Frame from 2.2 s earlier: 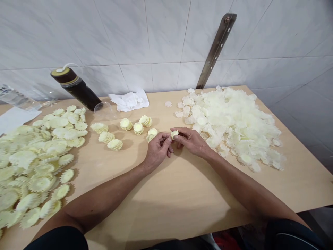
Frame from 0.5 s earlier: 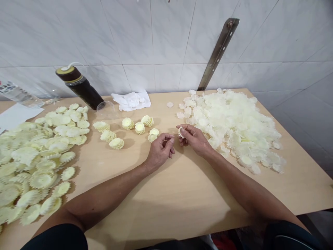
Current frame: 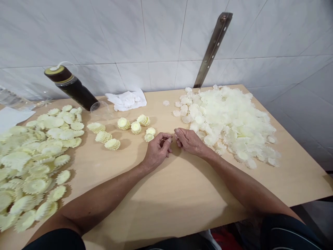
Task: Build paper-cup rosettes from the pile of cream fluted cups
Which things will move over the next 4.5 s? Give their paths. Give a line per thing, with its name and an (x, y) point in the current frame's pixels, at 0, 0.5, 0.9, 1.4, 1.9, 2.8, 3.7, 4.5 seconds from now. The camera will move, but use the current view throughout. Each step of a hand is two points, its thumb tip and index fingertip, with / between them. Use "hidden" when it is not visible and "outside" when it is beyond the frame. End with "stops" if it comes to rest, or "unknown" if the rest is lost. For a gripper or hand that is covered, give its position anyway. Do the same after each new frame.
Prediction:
right hand: (174, 129)/(177, 142) (174, 132)/(171, 128) (176, 128)/(177, 140) (176, 129)/(178, 135) (179, 125)/(173, 134) (173, 134)/(173, 130) (170, 136)/(176, 136) (171, 134)/(176, 135)

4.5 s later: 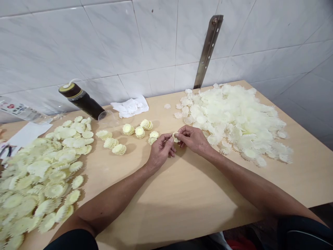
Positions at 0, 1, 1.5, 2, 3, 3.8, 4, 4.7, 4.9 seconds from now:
right hand: (173, 135)/(178, 136) (175, 136)/(173, 137) (175, 135)/(174, 135) (176, 137)/(173, 137) (174, 134)/(177, 137) (186, 125)/(185, 127) (187, 124)/(187, 127) (176, 139)/(173, 138) (176, 140)/(173, 140)

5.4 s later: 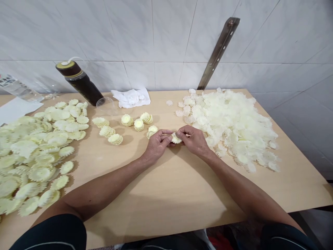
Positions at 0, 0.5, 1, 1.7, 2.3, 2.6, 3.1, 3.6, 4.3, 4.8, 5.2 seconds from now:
thin translucent fluted cup: hidden hidden hidden hidden (181, 130) (189, 120) hidden hidden hidden hidden hidden
left hand: (175, 136)/(172, 134) (177, 139)/(174, 138) (175, 136)/(174, 136) (173, 134)/(171, 133) (175, 137)/(172, 136) (178, 140)/(176, 139) (174, 134)/(174, 135) (175, 136)/(173, 134) (181, 143)/(177, 140) (176, 137)/(177, 137) (175, 135)/(176, 135)
right hand: (176, 132)/(178, 137) (195, 116)/(196, 121) (192, 122)/(191, 123) (175, 136)/(173, 136) (184, 122)/(184, 129) (192, 118)/(192, 120) (177, 138)/(175, 137) (176, 134)/(175, 137) (193, 118)/(195, 121) (196, 118)/(196, 118) (178, 137)/(175, 136)

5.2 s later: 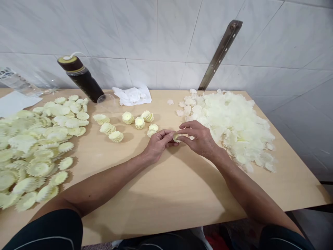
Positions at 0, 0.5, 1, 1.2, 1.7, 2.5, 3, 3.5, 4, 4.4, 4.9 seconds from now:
left hand: (176, 133)/(177, 134) (177, 134)/(175, 132) (176, 133)/(175, 132) (176, 133)/(175, 132) (178, 138)/(175, 135) (177, 134)/(175, 133) (175, 132)/(173, 133) (176, 133)/(173, 132) (180, 140)/(176, 138) (178, 136)/(175, 135) (176, 133)/(174, 132)
right hand: (179, 136)/(176, 135) (178, 132)/(175, 135) (176, 135)/(174, 135) (178, 133)/(176, 135) (199, 114)/(198, 119) (178, 135)/(175, 133) (177, 137)/(174, 135) (178, 132)/(176, 135) (199, 114)/(198, 118) (193, 119)/(192, 119) (178, 135)/(174, 134)

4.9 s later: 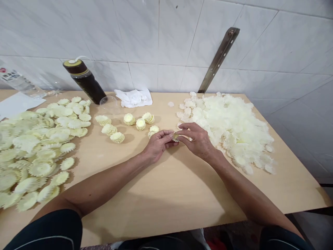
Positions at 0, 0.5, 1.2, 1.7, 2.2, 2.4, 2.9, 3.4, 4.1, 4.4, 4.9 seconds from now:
small stack of cream fluted cups: (176, 138) (176, 137) (181, 140) (176, 138) (176, 137) (175, 136) (178, 133) (178, 136) (174, 149) (174, 150) (170, 145)
thin translucent fluted cup: hidden hidden hidden hidden hidden hidden (182, 127) (197, 121) hidden hidden hidden
left hand: (176, 134)/(174, 134) (176, 134)/(174, 134) (180, 139)/(177, 138) (176, 134)/(175, 135) (176, 134)/(174, 134) (178, 137)/(174, 134) (179, 136)/(173, 134) (180, 139)/(174, 136) (185, 145)/(181, 145) (185, 144)/(183, 144) (182, 140)/(176, 144)
right hand: (178, 136)/(174, 135) (179, 134)/(176, 136) (193, 119)/(193, 122) (177, 137)/(175, 136) (178, 134)/(176, 136) (179, 134)/(177, 137) (186, 122)/(187, 127) (200, 110)/(203, 120) (184, 142)/(187, 138) (182, 145)/(186, 134) (180, 145)/(181, 147)

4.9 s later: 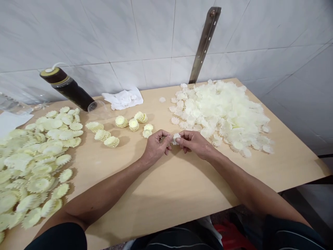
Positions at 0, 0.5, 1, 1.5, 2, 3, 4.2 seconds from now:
small stack of cream fluted cups: (165, 141) (163, 140) (163, 140) (163, 142) (162, 140) (167, 138) (174, 139)
thin translucent fluted cup: (176, 139) (175, 139) (174, 137) (175, 140) (176, 138) (198, 123) hidden
left hand: (176, 135)/(171, 140) (174, 135)/(170, 140) (176, 137)/(172, 142) (175, 137)/(170, 145) (175, 136)/(172, 141) (172, 136)/(171, 130) (173, 135)/(172, 138)
right hand: (175, 140)/(177, 142) (174, 138)/(177, 142) (175, 135)/(176, 140) (176, 134)/(178, 145) (183, 129)/(187, 130) (196, 124)/(192, 121) (173, 139)/(174, 140)

